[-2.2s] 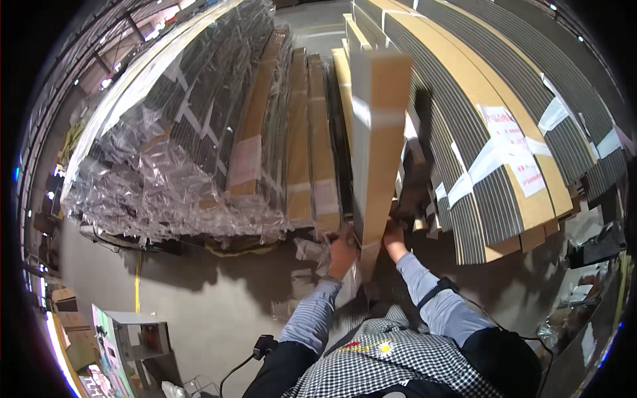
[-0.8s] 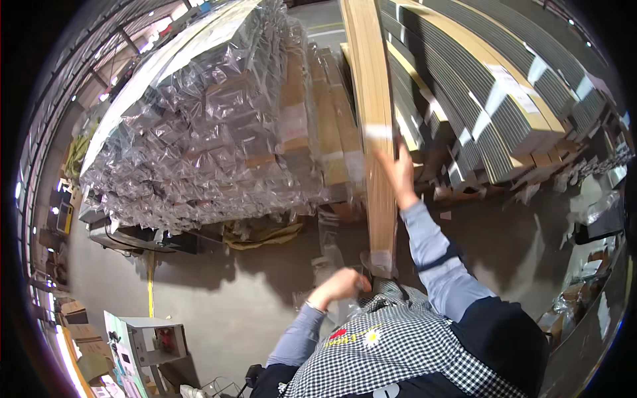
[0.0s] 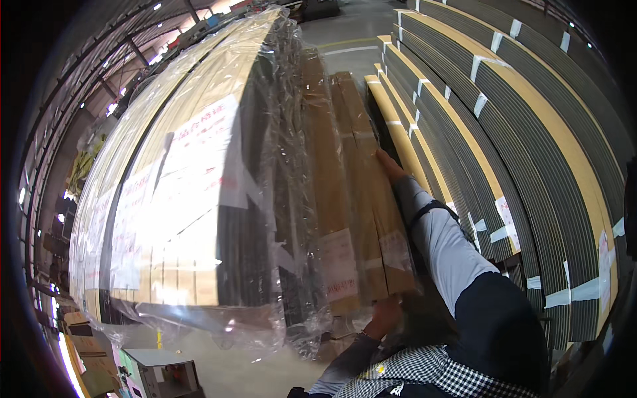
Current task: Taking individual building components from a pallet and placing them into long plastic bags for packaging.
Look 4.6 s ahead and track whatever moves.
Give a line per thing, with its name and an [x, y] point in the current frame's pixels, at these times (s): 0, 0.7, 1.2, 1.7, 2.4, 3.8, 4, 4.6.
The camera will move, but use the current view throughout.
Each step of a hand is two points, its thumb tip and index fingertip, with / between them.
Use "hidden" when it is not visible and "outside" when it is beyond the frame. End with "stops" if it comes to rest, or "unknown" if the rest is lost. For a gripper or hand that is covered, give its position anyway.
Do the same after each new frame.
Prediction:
long brown bundle of strips: [370, 179] [386, 205] stops
long brown bundle of strips: [396, 134] [418, 188] [436, 237] [436, 237] [436, 237] hidden hidden [406, 382]
bunch of long clear plastic bags: [343, 338] [381, 351] outside [429, 394] [411, 340] [433, 346] [422, 366] outside
left hand: [400, 303]/[400, 293] [359, 335]/[357, 321] [392, 391]/[385, 379] [413, 378]/[417, 373] [431, 313]/[430, 309] [414, 355]/[421, 337] [420, 353]/[419, 345] outside
right hand: [376, 152]/[365, 151] [429, 255]/[432, 236] [424, 385]/[428, 381] [460, 371]/[457, 374] [461, 300]/[460, 298] [450, 322]/[451, 318] [439, 324]/[441, 321] [400, 370]/[409, 342]

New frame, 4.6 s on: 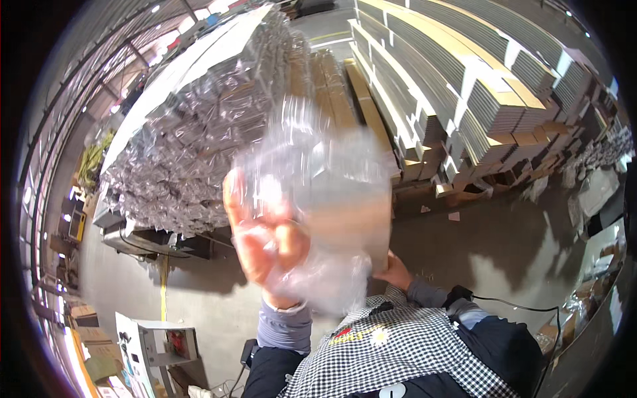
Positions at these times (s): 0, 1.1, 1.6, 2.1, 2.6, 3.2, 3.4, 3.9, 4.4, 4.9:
long brown bundle of strips: [348, 214] [349, 122] [350, 122] [350, 122] hidden hidden hidden hidden hidden hidden
long brown bundle of strips: [370, 114] [370, 114] [372, 118] [401, 211] stops
bunch of long clear plastic bags: [299, 229] [330, 211] [345, 228] [371, 246] [387, 234] [367, 231] [332, 299] [367, 343] [426, 325] [487, 333]
left hand: [249, 244]/[242, 195] [346, 209]/[348, 188] [315, 212]/[311, 196] [361, 231]/[347, 213] [362, 224]/[365, 226] [344, 247]/[346, 241] [352, 350]/[330, 325] [384, 341]/[381, 320] [428, 320]/[434, 303] [474, 323]/[484, 312]
right hand: [374, 276]/[379, 245] [347, 101]/[349, 96] [385, 174]/[386, 161] [390, 225]/[389, 225] [447, 141]/[432, 125] [415, 115]/[414, 113] [405, 164]/[423, 143] [387, 271]/[387, 252] [418, 276]/[419, 260] [443, 294]/[442, 280]

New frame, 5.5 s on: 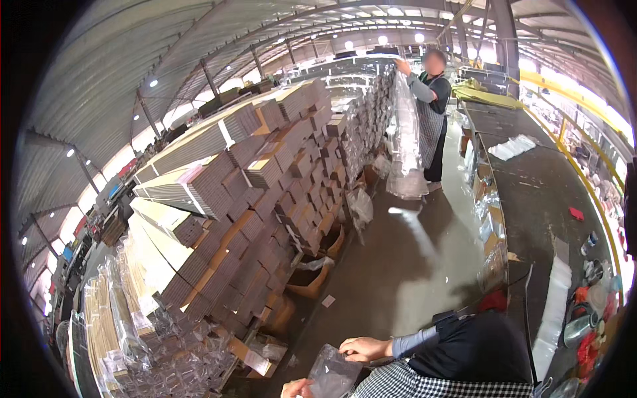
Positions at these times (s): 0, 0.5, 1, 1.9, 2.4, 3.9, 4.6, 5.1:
bunch of long clear plastic bags: [331, 373] [344, 388] outside [355, 383] [358, 370] [372, 386] outside hidden
left hand: [304, 384]/[304, 380] [353, 386]/[345, 380] [355, 393]/[346, 389] [351, 385]/[346, 377] [347, 370]/[347, 367] [351, 395]/[351, 392] outside outside
right hand: [349, 360]/[342, 353] [363, 362]/[351, 359] [350, 375]/[336, 371] [355, 364]/[345, 360] [363, 356]/[353, 351] [360, 341]/[355, 344] outside outside

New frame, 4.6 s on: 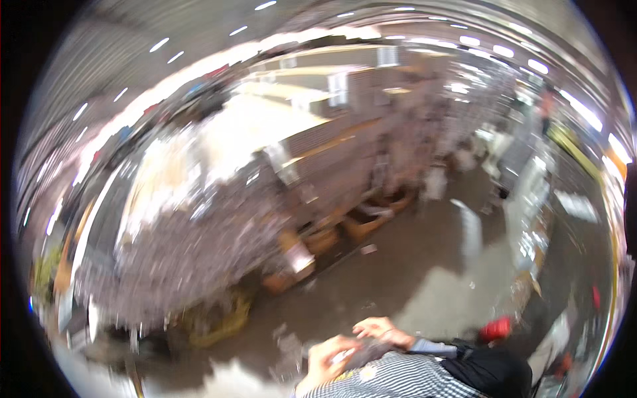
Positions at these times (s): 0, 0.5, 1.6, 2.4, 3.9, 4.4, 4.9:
bunch of long clear plastic bags: [366, 353] hidden [362, 334] [321, 340] [330, 357] [386, 336] [459, 273]
left hand: [356, 351]/[357, 346] [349, 350]/[351, 341] [360, 328]/[362, 324] [377, 322]/[379, 312] [315, 344]/[314, 342] [402, 307]/[401, 308] [487, 270]/[490, 266]
right hand: [363, 327]/[357, 328] [342, 329]/[334, 300] [382, 327]/[370, 322] [382, 306]/[376, 309] [349, 347]/[335, 326] [373, 346]/[367, 332] [455, 281]/[448, 276]

